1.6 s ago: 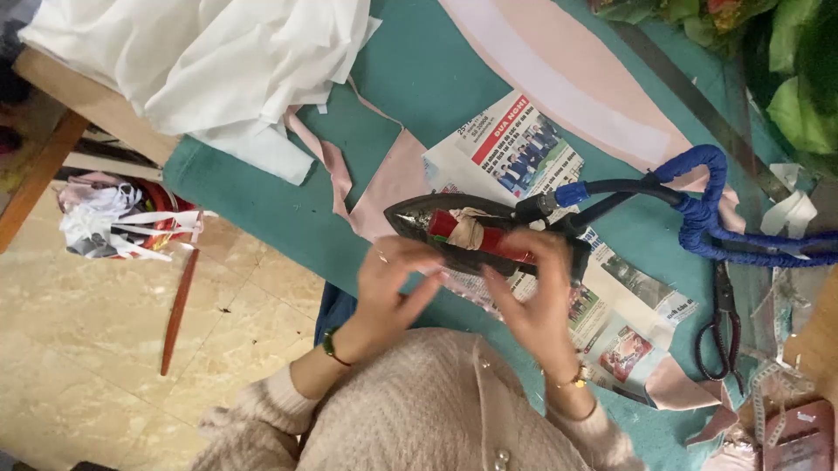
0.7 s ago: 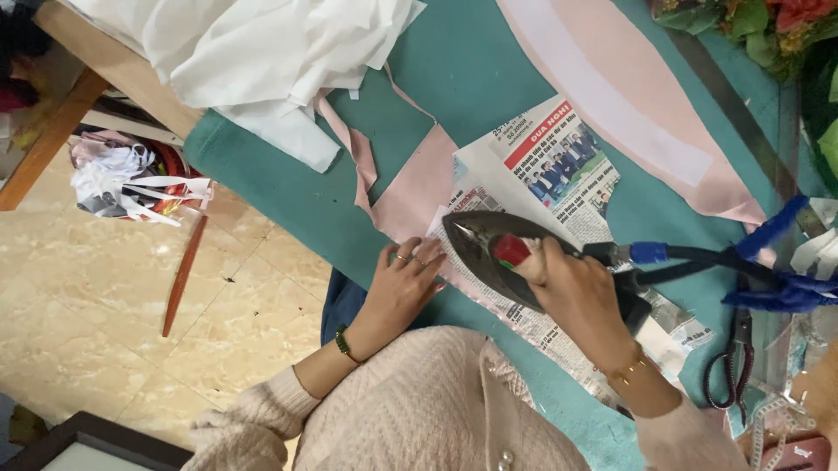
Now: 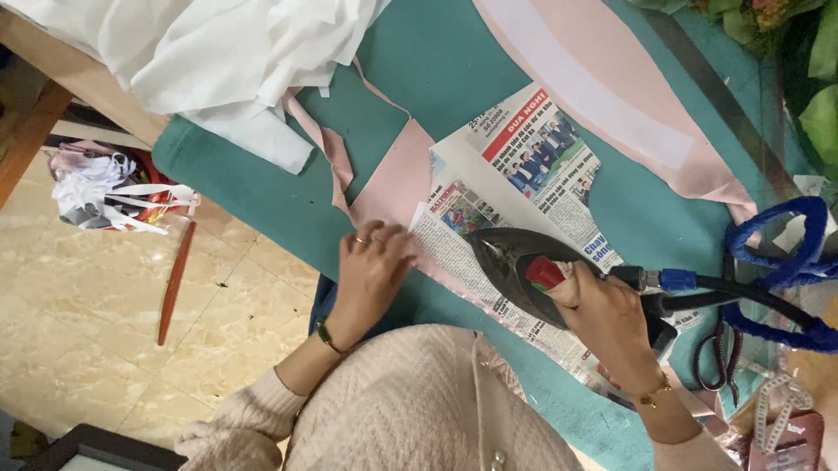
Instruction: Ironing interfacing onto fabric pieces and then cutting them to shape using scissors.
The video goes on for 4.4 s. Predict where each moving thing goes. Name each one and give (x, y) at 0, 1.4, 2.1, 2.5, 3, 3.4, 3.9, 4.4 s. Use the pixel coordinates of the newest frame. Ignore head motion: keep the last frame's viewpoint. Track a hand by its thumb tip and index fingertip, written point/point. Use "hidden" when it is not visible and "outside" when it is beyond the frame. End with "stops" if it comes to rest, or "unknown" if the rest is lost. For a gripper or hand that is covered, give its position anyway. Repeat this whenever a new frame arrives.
black steam iron with red handle: (557, 285) (480, 241) (480, 238) (479, 239) (477, 237) (479, 238) (482, 240) (518, 268)
left hand: (411, 258)/(412, 236) (435, 154)/(431, 133) (435, 153)/(427, 139) (427, 137)/(425, 127) (362, 171)/(362, 160) (371, 179)/(366, 169) (370, 184)/(366, 171) (374, 202)/(373, 189)
right hand: (556, 290)/(574, 282) (473, 241)/(481, 223) (464, 255)/(473, 226) (465, 253)/(475, 226) (463, 257)/(474, 220) (465, 257)/(473, 219) (474, 259)/(472, 221) (516, 286)/(520, 254)

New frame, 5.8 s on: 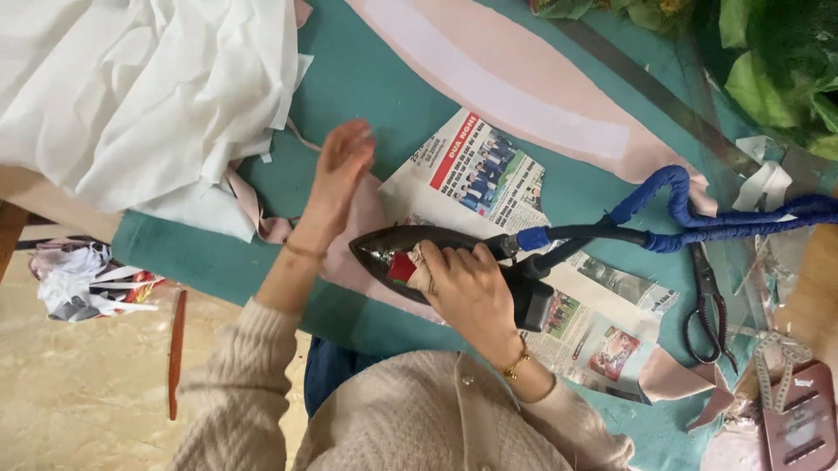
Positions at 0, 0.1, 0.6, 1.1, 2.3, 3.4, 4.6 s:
black steam iron with red handle: (439, 266) (440, 266) (442, 255) (455, 244) (448, 247) (440, 259) (463, 280)
pink fabric piece with white interfacing: (504, 79) (504, 79) (503, 62) (509, 67) (452, 63) stops
left hand: (371, 144)/(361, 122) (382, 114)/(376, 101) (435, 37)/(411, 64) (453, 32)/(459, 32) (380, 89)/(368, 44) (331, 173)/(328, 168) (302, 245)/(303, 239)
right hand: (427, 275)/(424, 245) (426, 279)/(425, 247) (423, 265)/(428, 249) (428, 249)/(427, 239) (453, 318)/(456, 300) (405, 293)/(413, 236) (461, 303)/(454, 271)

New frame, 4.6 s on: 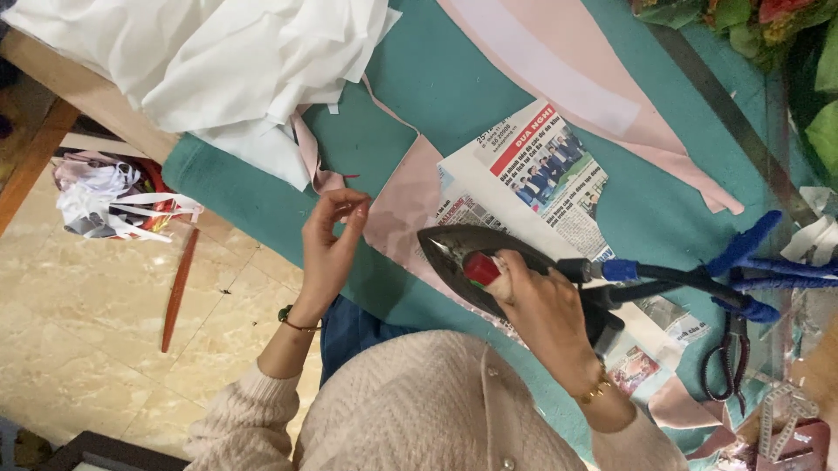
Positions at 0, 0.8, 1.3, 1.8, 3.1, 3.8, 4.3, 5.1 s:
black steam iron with red handle: (508, 273) (557, 309) (580, 323) (692, 389) (605, 346) (653, 402) (609, 383) (571, 304)
cut newspaper sheet: (543, 222) (543, 222) (537, 232) (579, 343) (552, 242) (413, 56) (418, 70) (418, 70)
left hand: (362, 206)/(364, 200) (443, 174)/(439, 164) (466, 171)/(461, 166) (569, 407)/(587, 419) (474, 217)/(457, 230) (323, 76)/(312, 88) (412, 229)/(418, 208) (439, 289)/(445, 260)
right hand: (502, 295)/(503, 262) (548, 316)/(557, 298) (577, 332)/(585, 312) (604, 359)/(624, 349) (604, 354)/(600, 345) (651, 413)/(657, 406) (607, 390)/(606, 375) (576, 304)/(564, 295)

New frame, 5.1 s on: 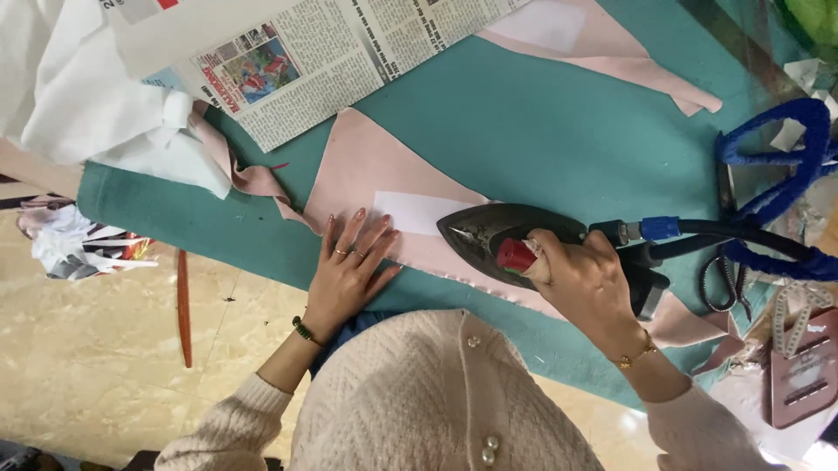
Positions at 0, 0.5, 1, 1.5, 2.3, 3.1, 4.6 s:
black steam iron with red handle: (540, 251) (584, 276) (602, 313) (596, 271) (590, 292) (633, 210) outside
cut newspaper sheet: (295, 46) (295, 46) (295, 46) (295, 46) (295, 46) outside (343, 16)
left hand: (402, 264)/(401, 233) (399, 262)/(396, 234) (412, 236)/(418, 218) (413, 130)/(422, 106) (629, 148)/(641, 133) (509, 76)/(521, 59) (496, 99)/(508, 91)
right hand: (543, 251)/(530, 244) (589, 280)/(576, 272) (612, 332)/(620, 304) (607, 280)/(614, 260) (600, 304)/(606, 280) (634, 212)/(673, 182) outside

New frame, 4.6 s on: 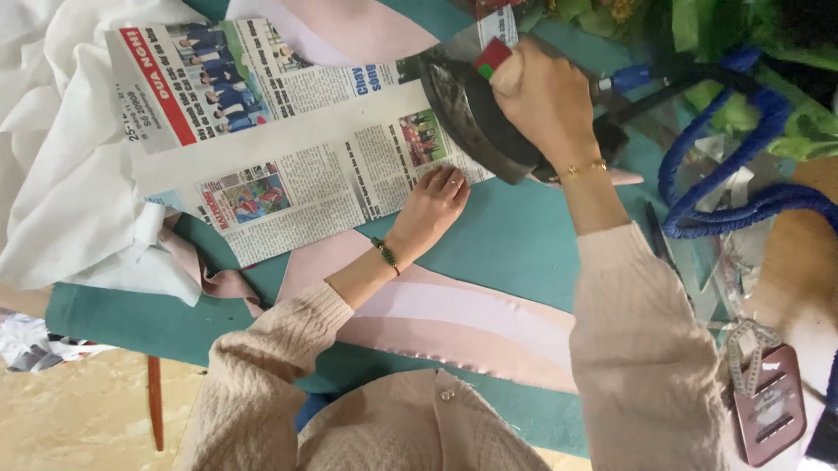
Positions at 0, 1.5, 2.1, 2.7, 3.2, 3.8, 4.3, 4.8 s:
black steam iron with red handle: (498, 111) (509, 159) stops
black tailor's scissors: (659, 242) (659, 242) (659, 265) (735, 331) outside (541, 446) (568, 436) (581, 415)
left hand: (452, 190)/(461, 183) (456, 363)/(463, 317) (559, 440)/(575, 398) (531, 372)/(533, 323) (564, 446)/(595, 413) (566, 430)/(590, 399) (576, 431)/(597, 395) (574, 429)/(601, 395)
right hand: (496, 82)/(518, 66) (552, 379)/(592, 365) (672, 331)/(694, 304) (738, 389)/(759, 406) outside outside/(533, 450) (595, 461)/(569, 434) (606, 439)/(571, 428)

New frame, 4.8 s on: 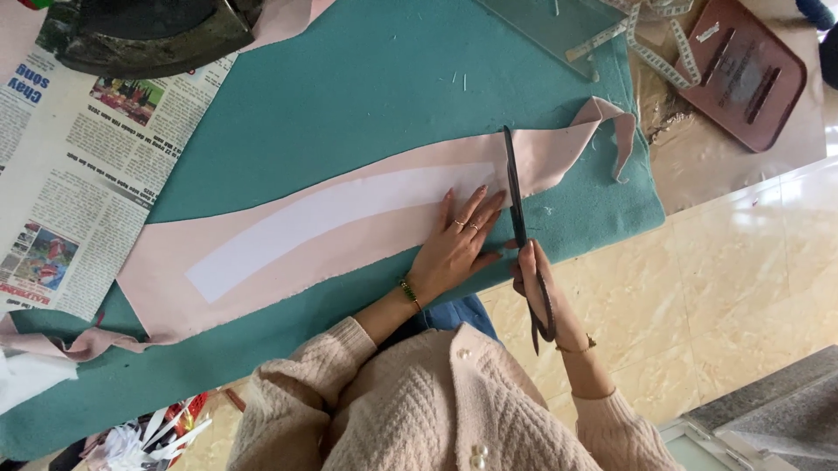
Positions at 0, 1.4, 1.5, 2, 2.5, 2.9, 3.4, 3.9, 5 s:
black tailor's scissors: (521, 235) (581, 209) (579, 206) (570, 204) (542, 209) (509, 209) (478, 206) (438, 221) (371, 214)
left hand: (505, 254)/(504, 205) (506, 245)/(498, 219) (505, 245)/(498, 219) (507, 245)/(499, 220) (508, 247)/(499, 222) (507, 248)/(500, 224) (509, 251)/(500, 224) (509, 255)/(500, 228) (513, 252)/(505, 217)
right hand: (528, 244)/(503, 255) (606, 214)/(567, 198) (605, 216)/(569, 198) (592, 203)/(563, 194) (570, 213)/(541, 202) (534, 212)/(516, 208) (511, 202)/(504, 202) (470, 212)/(474, 211) (394, 206)/(411, 195)

